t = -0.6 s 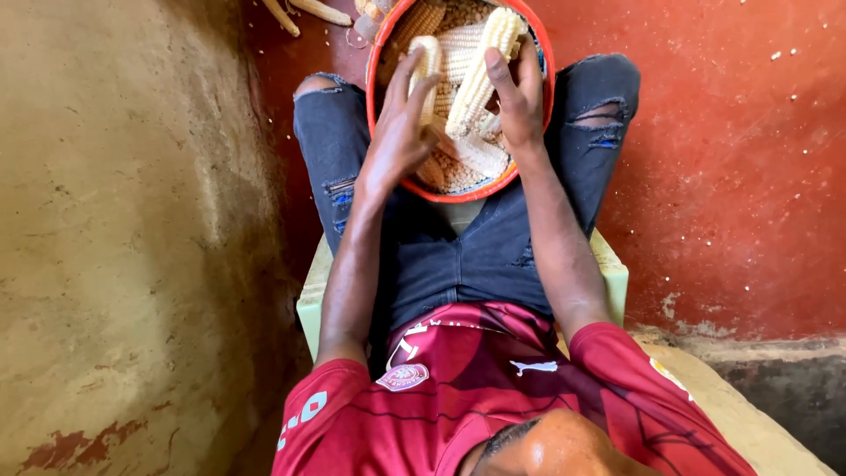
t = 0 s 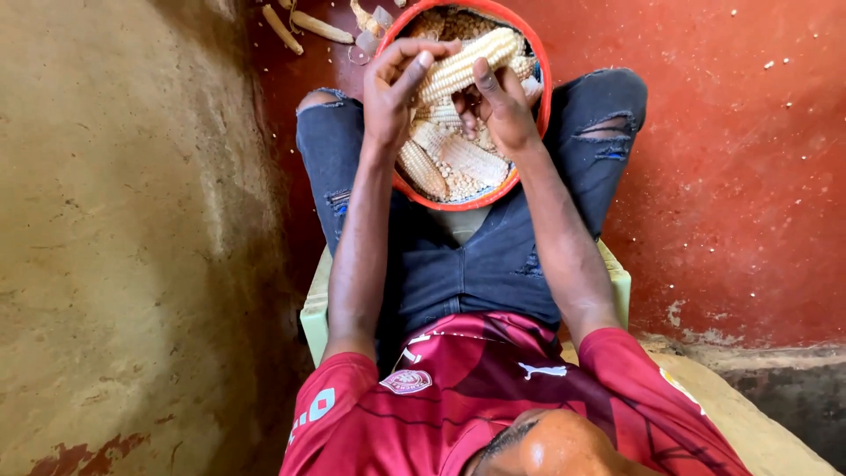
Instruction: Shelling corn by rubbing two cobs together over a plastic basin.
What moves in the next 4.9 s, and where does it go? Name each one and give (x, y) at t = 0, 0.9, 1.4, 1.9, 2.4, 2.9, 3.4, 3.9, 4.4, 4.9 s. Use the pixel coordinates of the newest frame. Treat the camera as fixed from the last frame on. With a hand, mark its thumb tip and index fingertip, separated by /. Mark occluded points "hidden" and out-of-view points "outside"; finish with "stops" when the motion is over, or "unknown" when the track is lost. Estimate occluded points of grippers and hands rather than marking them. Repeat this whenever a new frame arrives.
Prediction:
large white corn cob with kernels: (468, 65) (446, 76) (446, 76) (448, 74) (462, 73) (459, 71) (464, 69) stops
left hand: (432, 55)/(443, 48) (397, 50)/(421, 68) (410, 93)/(442, 84) (416, 91)/(442, 85) (421, 87)/(448, 78) (411, 82)/(439, 74) (423, 86)/(451, 77) (429, 83)/(459, 74) stops
right hand: (478, 63)/(459, 74) (466, 90)/(457, 104) (470, 82)/(458, 88) (461, 86)/(457, 85) (454, 89)/(447, 98) (448, 95)/(444, 105) (453, 90)/(449, 97) (448, 95)/(449, 104) (438, 102)/(443, 112) (438, 106)/(439, 103)

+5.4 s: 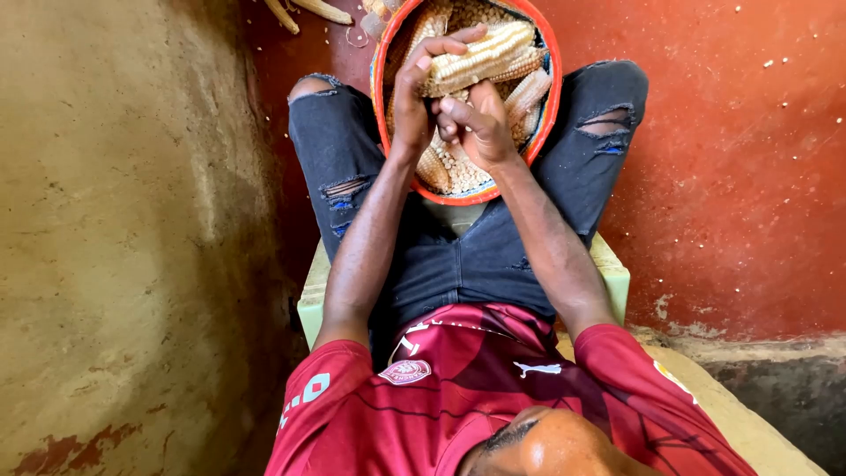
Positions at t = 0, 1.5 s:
large white corn cob with kernels: (480, 58) (444, 58)
left hand: (429, 63)/(461, 56) (390, 52)/(411, 30)
right hand: (445, 101)/(438, 98) (690, 336)/(567, 313)

